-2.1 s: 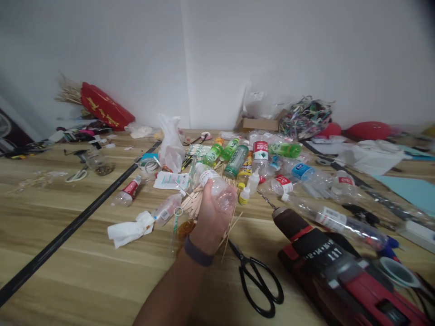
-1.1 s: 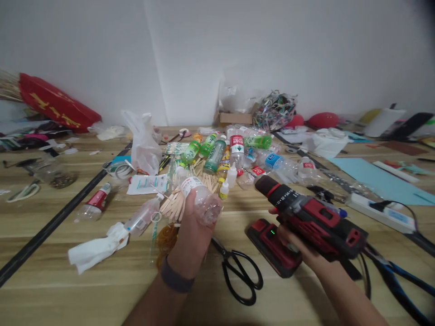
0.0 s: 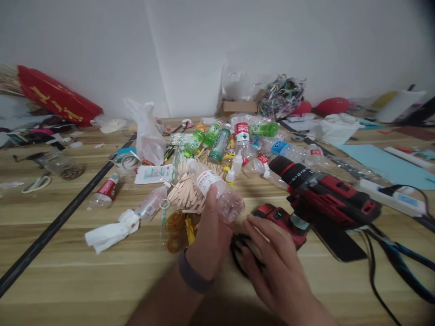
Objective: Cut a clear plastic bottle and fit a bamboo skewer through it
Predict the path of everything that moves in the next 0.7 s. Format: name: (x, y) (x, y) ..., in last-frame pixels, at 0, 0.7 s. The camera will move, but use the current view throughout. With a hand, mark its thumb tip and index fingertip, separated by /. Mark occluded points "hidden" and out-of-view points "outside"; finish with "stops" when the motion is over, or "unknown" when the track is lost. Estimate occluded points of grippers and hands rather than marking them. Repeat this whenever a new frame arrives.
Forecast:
right hand: (251, 246)/(244, 227) (248, 251)/(235, 243)

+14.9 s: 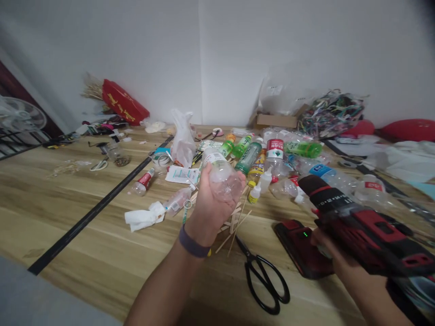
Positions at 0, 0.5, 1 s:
clear plastic bottle with red and white label: (222, 174) (217, 196) (207, 231)
white bottle cap: hidden (203, 157) (203, 181)
left hand: (209, 165)/(229, 167) (217, 194)/(229, 203) (201, 233)/(214, 238)

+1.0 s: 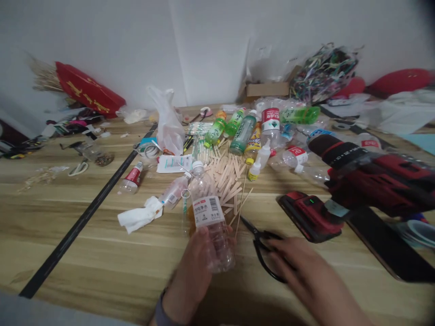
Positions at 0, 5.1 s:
clear plastic bottle with red and white label: (210, 220) (268, 276)
white bottle cap: (198, 168) (192, 219)
left hand: (204, 225)/(219, 225) (196, 210)/(204, 211)

